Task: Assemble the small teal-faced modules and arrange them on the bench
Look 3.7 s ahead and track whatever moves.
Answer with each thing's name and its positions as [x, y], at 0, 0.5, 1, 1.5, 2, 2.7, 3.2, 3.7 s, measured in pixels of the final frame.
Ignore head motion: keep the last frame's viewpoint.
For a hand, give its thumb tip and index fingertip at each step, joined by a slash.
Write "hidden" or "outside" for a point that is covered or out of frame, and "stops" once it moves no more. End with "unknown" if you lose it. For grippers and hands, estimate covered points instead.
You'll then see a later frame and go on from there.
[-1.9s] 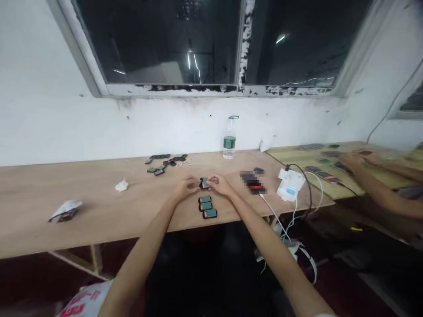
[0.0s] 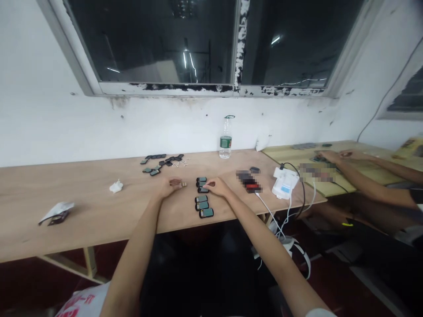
left hand: [184, 186]/[181, 181] [188, 187]/[186, 183] [191, 184]/[187, 180] [197, 190]/[195, 192] [199, 194]/[197, 197] [198, 195]/[201, 191] stops
right hand: [203, 187]/[204, 188] [203, 186]/[202, 189] [201, 196]/[202, 196] [203, 197]/[203, 194] [201, 199]/[202, 196] [202, 192]/[203, 190] stops

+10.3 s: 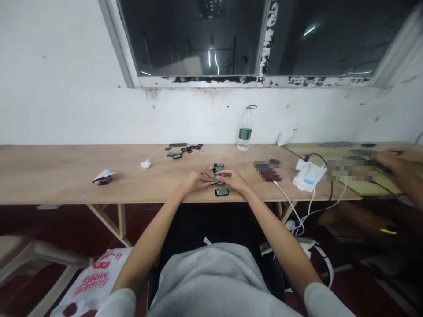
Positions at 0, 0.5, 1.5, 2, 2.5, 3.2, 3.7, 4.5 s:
teal-faced black module: [221, 192] [221, 192] [221, 192] [221, 192] [221, 192] [219, 185] [219, 184] [220, 181]
left hand: [213, 184]/[214, 184] [212, 182]/[214, 182] [190, 176]/[193, 177] [197, 178]/[198, 178] [210, 195]/[211, 189] [217, 189]/[216, 190] [215, 188]/[216, 188] [215, 184]/[218, 183]
right hand: [216, 179]/[214, 175] [216, 178]/[216, 175] [222, 180]/[224, 179] [222, 181]/[225, 179] [222, 195]/[223, 193] [218, 187]/[220, 183] [217, 185]/[219, 182] [216, 182]/[221, 179]

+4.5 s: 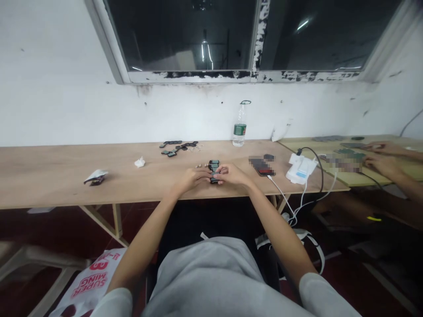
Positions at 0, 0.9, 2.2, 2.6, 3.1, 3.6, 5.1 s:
small metal clip: hidden [196, 174] [196, 173] [196, 173] [196, 173] [196, 173] [207, 176]
left hand: [210, 180]/[213, 179] [199, 177]/[200, 175] [194, 171]/[192, 169] [193, 174]/[189, 178] [193, 174]/[189, 178] [193, 172]/[193, 172] [208, 177]/[210, 178]
right hand: [212, 178]/[216, 175] [218, 184]/[222, 181] [224, 173]/[226, 176] [230, 175]/[232, 177] [229, 174]/[232, 177] [229, 175]/[232, 177] [213, 178]/[217, 176]

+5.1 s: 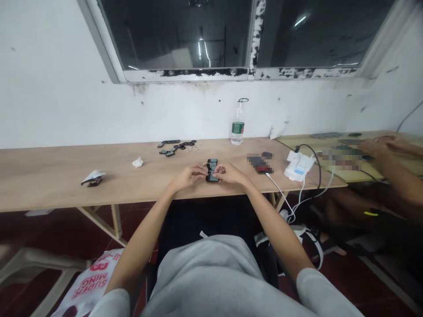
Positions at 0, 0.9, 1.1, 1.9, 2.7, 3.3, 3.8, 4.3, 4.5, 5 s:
small metal clip: [206, 175] [206, 178] [206, 179] [209, 186] hidden hidden hidden hidden hidden hidden
left hand: [206, 176]/[208, 177] [210, 180]/[208, 173] [209, 182]/[208, 173] [196, 175]/[198, 174] [204, 175]/[209, 174] [207, 172]/[209, 172] [207, 175]/[205, 170] unknown
right hand: [212, 177]/[215, 175] [211, 175]/[211, 174] [210, 178]/[211, 177] [211, 177]/[219, 178] [210, 172]/[212, 172] [210, 171]/[211, 170] [210, 172]/[210, 170] [216, 171]/[214, 172] [219, 172]/[214, 173] [224, 172]/[226, 174]

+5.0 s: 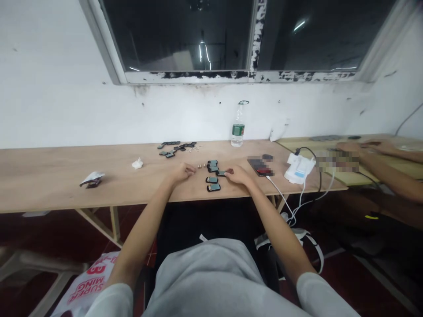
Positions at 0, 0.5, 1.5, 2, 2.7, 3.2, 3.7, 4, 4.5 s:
teal-faced black module: [221, 173] [218, 169] [209, 173] [217, 172] [214, 175] stops
left hand: [195, 174]/[195, 173] [204, 173]/[205, 174] [208, 176]/[205, 170] [214, 186]/[214, 177] [200, 167]/[201, 165] [202, 168]/[199, 167] [207, 164]/[208, 162] [208, 165]/[211, 163] [209, 169]/[207, 165]
right hand: [224, 174]/[226, 176] [220, 169]/[220, 165] [210, 172]/[208, 169] [221, 171]/[220, 170] [221, 168]/[222, 173] [212, 169]/[218, 170] [212, 161]/[213, 161] [211, 162]/[211, 162] [209, 166]/[210, 165]

